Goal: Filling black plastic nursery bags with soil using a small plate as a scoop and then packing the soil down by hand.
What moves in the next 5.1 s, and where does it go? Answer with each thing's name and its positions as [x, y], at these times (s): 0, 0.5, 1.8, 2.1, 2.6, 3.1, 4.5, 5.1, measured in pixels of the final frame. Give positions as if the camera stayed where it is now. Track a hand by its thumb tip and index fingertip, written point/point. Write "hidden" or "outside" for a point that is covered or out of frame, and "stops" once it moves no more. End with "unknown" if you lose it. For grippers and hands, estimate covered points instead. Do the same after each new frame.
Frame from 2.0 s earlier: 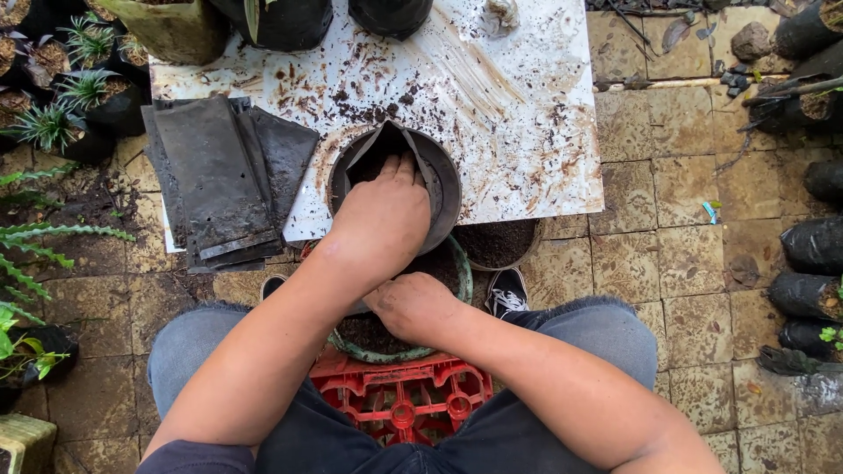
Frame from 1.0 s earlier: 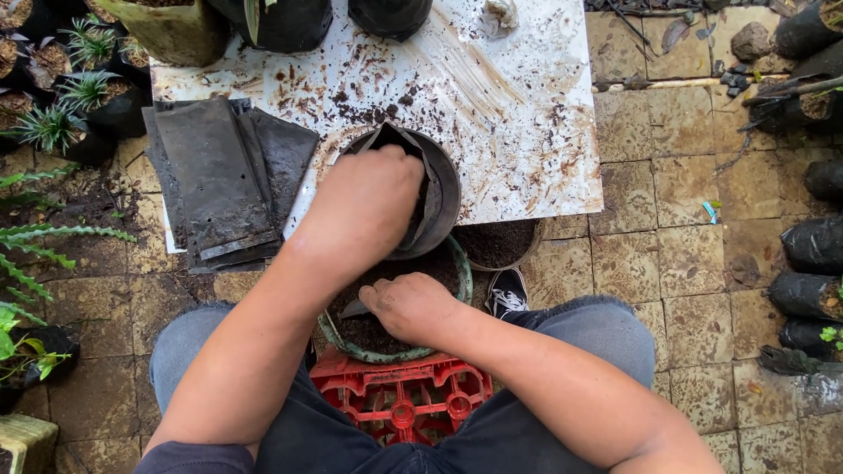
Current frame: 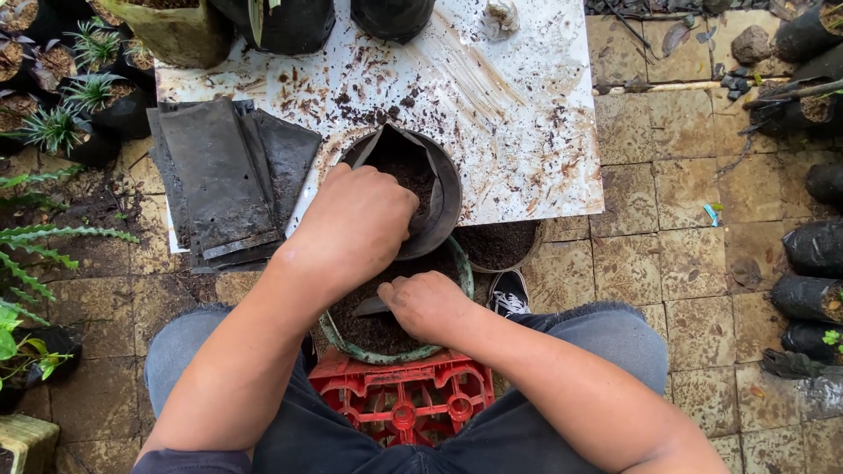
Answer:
small round dark plate: [375, 304] [377, 288] [378, 293] [396, 287] [380, 286] [403, 275] [427, 274] [431, 276]
left hand: [410, 234]/[389, 229] [403, 246]/[391, 229] [374, 130]/[353, 141] [356, 303]/[348, 314] [320, 331]/[310, 334] [377, 333]/[360, 324] [403, 324]/[377, 294] [394, 319]/[368, 285]
right hand: [400, 298]/[395, 295] [406, 282]/[400, 277] [417, 290]/[398, 282] [422, 284]/[414, 281] [406, 299]/[385, 285] [436, 291]/[423, 271] [439, 302]/[445, 287] [442, 301]/[449, 287]

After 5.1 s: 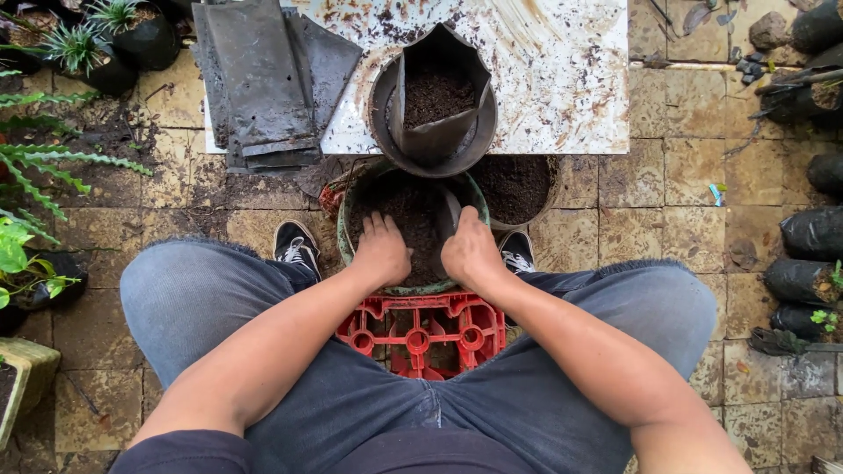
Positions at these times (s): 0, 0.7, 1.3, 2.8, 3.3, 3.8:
small round dark plate: [449, 213] [468, 210] [452, 226] [474, 225] stops
left hand: [410, 253]/[386, 220] [417, 246]/[406, 216] [429, 263]/[423, 232] [406, 239]/[404, 223] [405, 231]/[408, 224] [402, 228]/[400, 225]
right hand: [459, 238]/[465, 226] [475, 235]/[480, 222] [466, 232]/[470, 221] [490, 222]/[495, 209] [498, 220]/[503, 208] [495, 223]/[504, 205]

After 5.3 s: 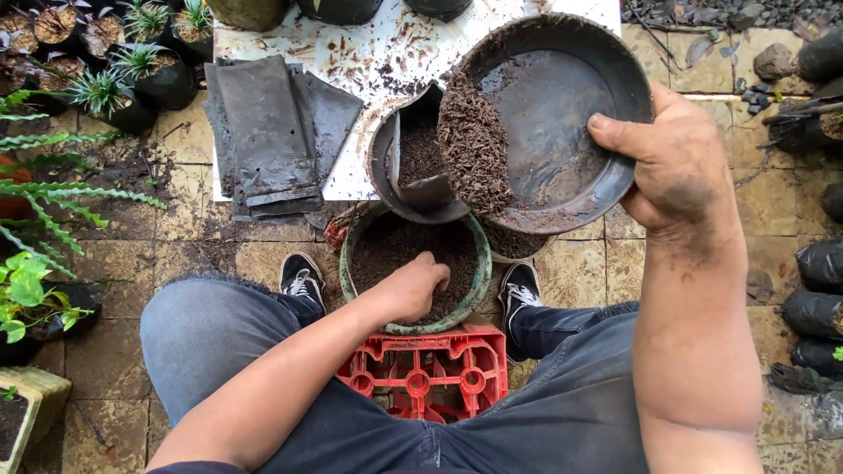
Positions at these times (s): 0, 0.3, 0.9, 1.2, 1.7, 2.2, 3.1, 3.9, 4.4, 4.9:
small round dark plate: [548, 124] [553, 112] [543, 112] [543, 114] [552, 97] [539, 74] [506, 82] [481, 99] [466, 104] [460, 102]
left hand: [417, 292]/[438, 296] [422, 296]/[436, 304] [444, 322]/[450, 294] [438, 304]/[434, 305] [452, 289]/[426, 300] [417, 110]/[399, 108] [402, 87]/[395, 112] [394, 90]/[391, 108] [389, 90]/[391, 111] [382, 96]/[372, 114]
right hand: [592, 120]/[591, 88] [599, 108]/[600, 77] [587, 112]/[589, 74] [586, 111]/[589, 79] [601, 95]/[598, 56] [580, 67]/[586, 34] [545, 71]/[541, 37] [522, 80]/[511, 43] [508, 91]/[495, 53] [508, 93]/[487, 54]

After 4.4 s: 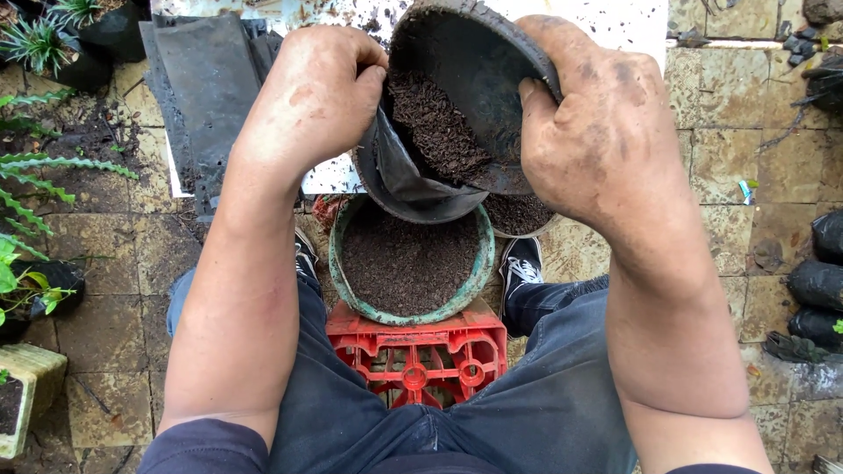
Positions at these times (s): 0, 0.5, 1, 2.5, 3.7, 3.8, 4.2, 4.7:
small round dark plate: [474, 97] [466, 98] [464, 96] [457, 89] [460, 282] [429, 291] [386, 264] hidden
open black plastic nursery bag: [421, 155] [422, 153] [421, 153] [420, 153] [433, 143] [437, 141] [443, 138] [437, 112]
left hand: [375, 66]/[378, 92] [366, 75]/[353, 101] [365, 77]/[352, 99] [374, 75]/[393, 72] [382, 61]/[374, 94] [430, 88]/[395, 61] [452, 28]/[418, 49] [464, 215]/[417, 123]
right hand: [531, 82]/[516, 28] [531, 88]/[506, 32] [530, 96]/[503, 35] [533, 111]/[512, 31] [549, 314]/[407, 246] [480, 306]/[445, 276] [430, 268]/[407, 258] [414, 259]/[415, 269]

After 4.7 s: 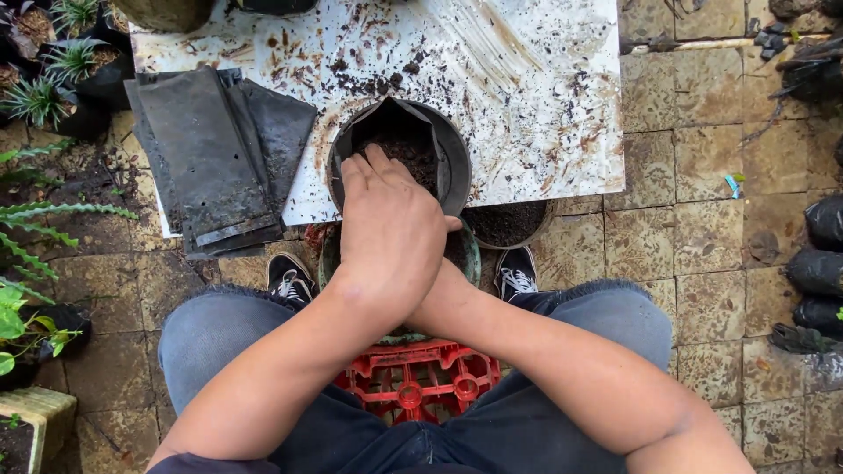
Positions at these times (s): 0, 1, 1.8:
left hand: [439, 236]/[383, 155] [465, 249]/[418, 218] [462, 226]/[426, 178]

